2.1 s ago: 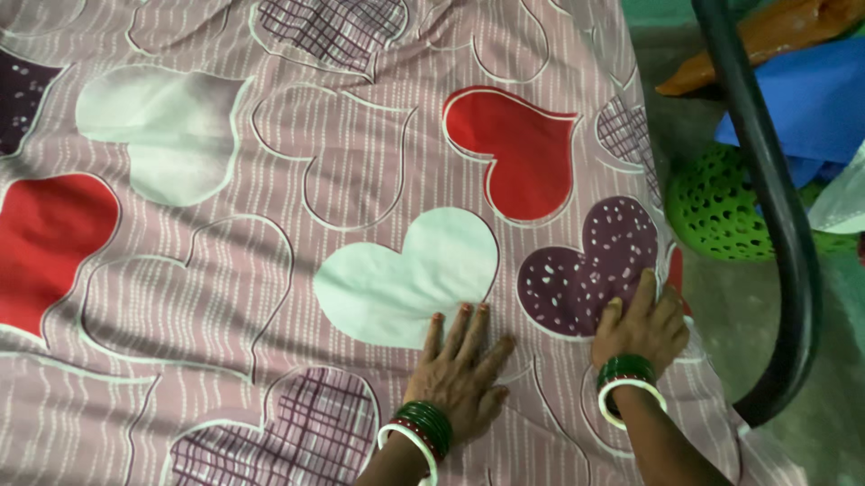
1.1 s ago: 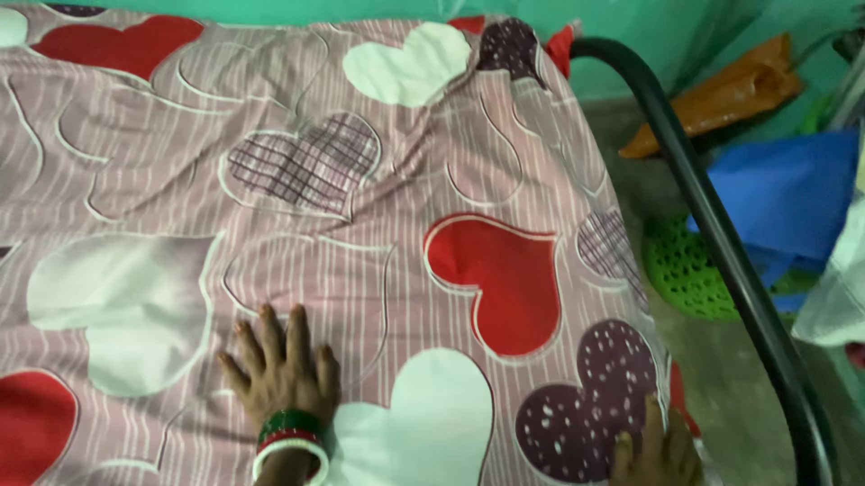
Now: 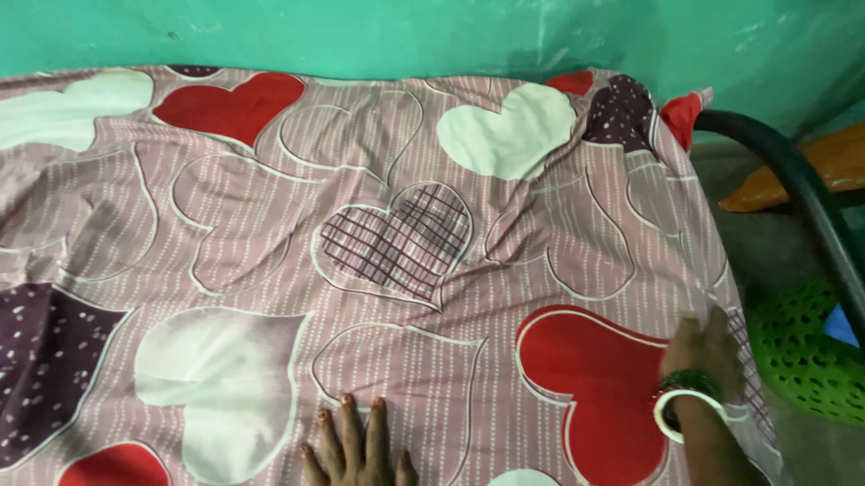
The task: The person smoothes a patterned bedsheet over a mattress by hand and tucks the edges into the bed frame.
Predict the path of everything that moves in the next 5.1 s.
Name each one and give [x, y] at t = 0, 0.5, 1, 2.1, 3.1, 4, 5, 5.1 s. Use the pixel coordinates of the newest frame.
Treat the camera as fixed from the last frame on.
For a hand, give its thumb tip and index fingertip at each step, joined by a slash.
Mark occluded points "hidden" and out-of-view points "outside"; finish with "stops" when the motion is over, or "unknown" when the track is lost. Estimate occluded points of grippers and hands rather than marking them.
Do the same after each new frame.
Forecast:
pink heart-patterned bedsheet: [311, 358] [295, 368] [269, 360] [278, 366] [232, 428] [253, 424] [238, 406] [246, 400]
left hand: [405, 449]/[374, 401] [394, 444]/[360, 397] [369, 433]/[337, 383] [363, 445]/[352, 384] outside/[145, 455] outside/[159, 456] outside/[155, 469] outside/[191, 445]
right hand: [686, 314]/[721, 303] [376, 348]/[374, 306] [535, 383]/[562, 351] [429, 428]/[452, 387] outside/[332, 470] outside/[378, 476] outside outside

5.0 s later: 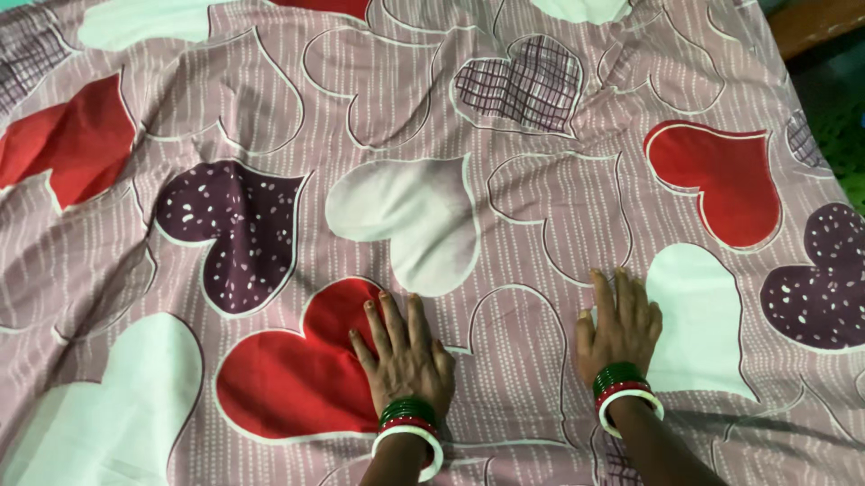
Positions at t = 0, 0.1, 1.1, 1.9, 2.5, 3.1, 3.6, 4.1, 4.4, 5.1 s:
pink heart-patterned bedsheet: [453, 229] [454, 226] [406, 211] [392, 216] [399, 197] [390, 172] [370, 182] [349, 180] [316, 157] [297, 114]
left hand: [436, 341]/[406, 290] [433, 334]/[419, 274] [334, 253]/[303, 204] [339, 252]/[309, 200] [345, 241]/[313, 186] [285, 116]/[261, 69] [287, 121]/[268, 74] [236, 127]/[223, 79] [137, 103]/[104, 57] [136, 90]/[103, 37]
right hand: [585, 314]/[599, 271] [587, 314]/[601, 268] [418, 167]/[428, 121] [411, 180]/[423, 132] [412, 174]/[422, 123] [408, 163]/[416, 115] [300, 112]/[294, 68] [291, 122]/[287, 79] [297, 111]/[291, 67] [302, 37]/outside

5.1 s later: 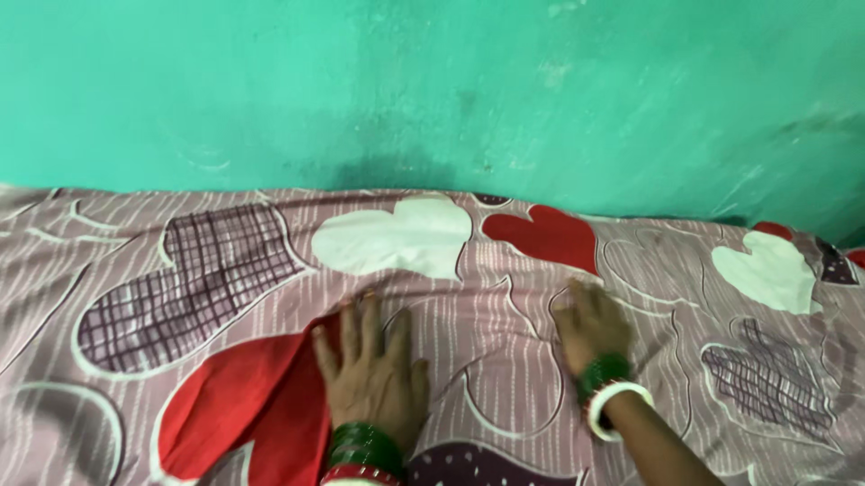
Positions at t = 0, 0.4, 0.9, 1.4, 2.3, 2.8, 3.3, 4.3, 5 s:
pink heart-patterned bedsheet: [595, 418] [532, 367] [494, 372] [521, 411] [490, 410] [495, 418] [519, 431] [533, 457] outside
left hand: [419, 365]/[400, 301] [401, 382]/[369, 306] [388, 384]/[356, 309] [362, 319]/[346, 266] [353, 249]/[341, 219] [362, 256]/[361, 226] [371, 298]/[349, 253] [449, 347]/[448, 305] [447, 334]/[446, 293]
right hand: [559, 312]/[577, 280] [413, 282]/[406, 242] [409, 254]/[413, 227] [370, 280]/[371, 239] [367, 312]/[369, 265] [379, 396]/[384, 353] [371, 354]/[379, 348] [452, 367]/[470, 332] [421, 465]/[435, 403]

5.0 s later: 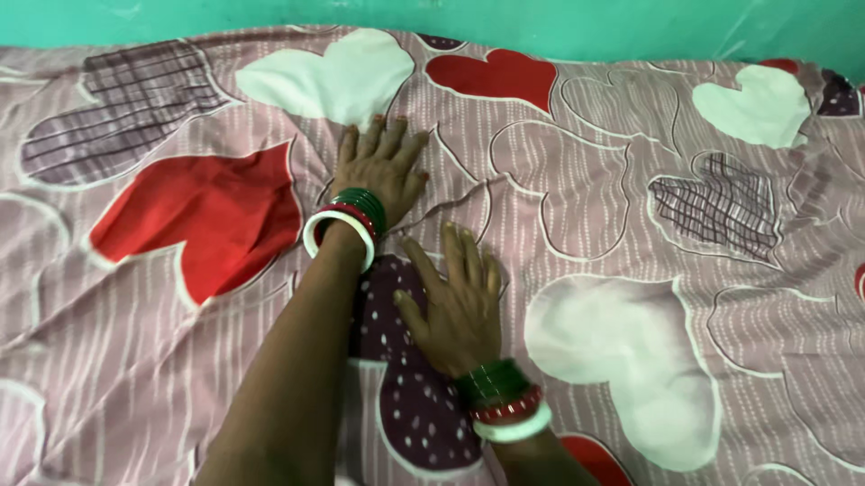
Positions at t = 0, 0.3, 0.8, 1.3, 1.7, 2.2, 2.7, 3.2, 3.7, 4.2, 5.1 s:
pink heart-patterned bedsheet: [568, 331] [579, 340] [600, 368] [598, 381] [598, 385] [604, 409] [566, 397] [596, 374] [625, 367] [626, 366] [612, 354]
left hand: [429, 177]/[426, 134] [440, 240]/[434, 186] [446, 291]/[431, 224] [414, 303]/[427, 283] [406, 300]/[419, 284] [394, 408]/[421, 388] [375, 463]/[376, 449] [527, 353]/[510, 320] [557, 355]/[544, 300] [559, 357]/[542, 300] [636, 297]/[607, 241]
right hand: [400, 296]/[412, 237] [405, 312]/[425, 261] [434, 454]/[434, 402] [442, 477]/[452, 425] [437, 444]/[454, 443] [430, 461]/[448, 460] [433, 441]/[440, 449] [507, 413]/[517, 349] [621, 369]/[630, 340] [610, 352]/[619, 362] [601, 363]/[611, 365]

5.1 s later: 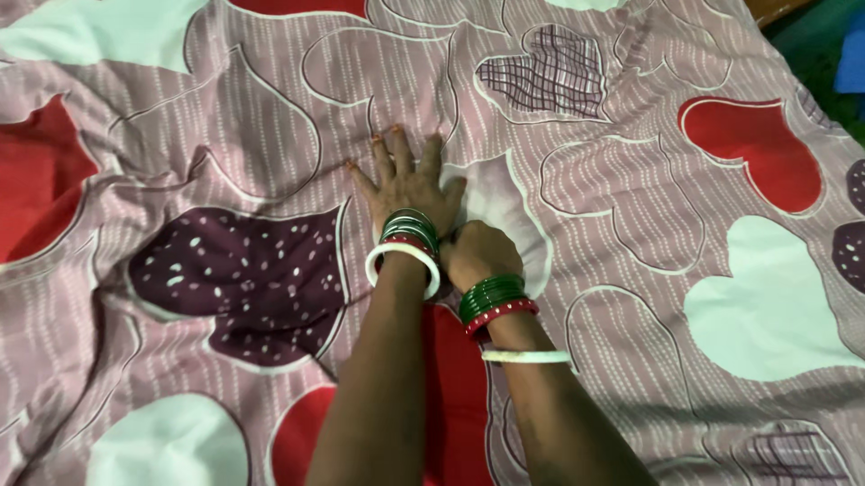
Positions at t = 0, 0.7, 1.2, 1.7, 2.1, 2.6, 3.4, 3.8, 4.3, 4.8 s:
pink heart-patterned bedsheet: [453, 236] [431, 240] [423, 237] [424, 234] [437, 227] [476, 232] [466, 231] [448, 221] [442, 222] [480, 212]
left hand: [461, 178]/[432, 130] [457, 182]/[452, 144] [475, 213]/[471, 156] [500, 193]/[492, 140] [532, 198]/[521, 155] [542, 209]/[537, 165] [552, 237]/[550, 174] [578, 200]/[580, 152] [595, 225]/[597, 173] [596, 182]/[575, 130]
right hand: [444, 246]/[461, 249] [517, 193]/[520, 185] [502, 206]/[513, 172] [506, 206]/[517, 195] [529, 199]/[535, 193] [561, 222]/[558, 209] [557, 222]/[556, 220] [563, 195]/[566, 193] [600, 163]/[605, 141] [705, 151]/[723, 118]

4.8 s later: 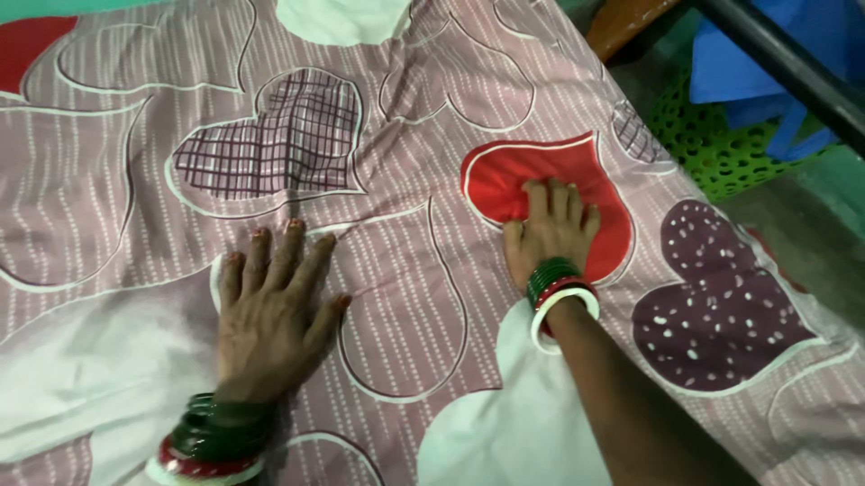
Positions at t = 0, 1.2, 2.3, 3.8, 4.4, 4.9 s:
pink heart-patterned bedsheet: [203, 344] [254, 365] [244, 363] [226, 427] [202, 416] [290, 420]
left hand: [346, 292]/[325, 230] [502, 304]/[477, 250] [486, 306]/[461, 250] [505, 429]/[493, 366] [276, 431]/[258, 359] outside
right hand: [516, 220]/[531, 183] [575, 216]/[591, 172] [503, 232]/[511, 188] [525, 373]/[538, 325] [371, 380]/[374, 318] [424, 400]/[437, 332]

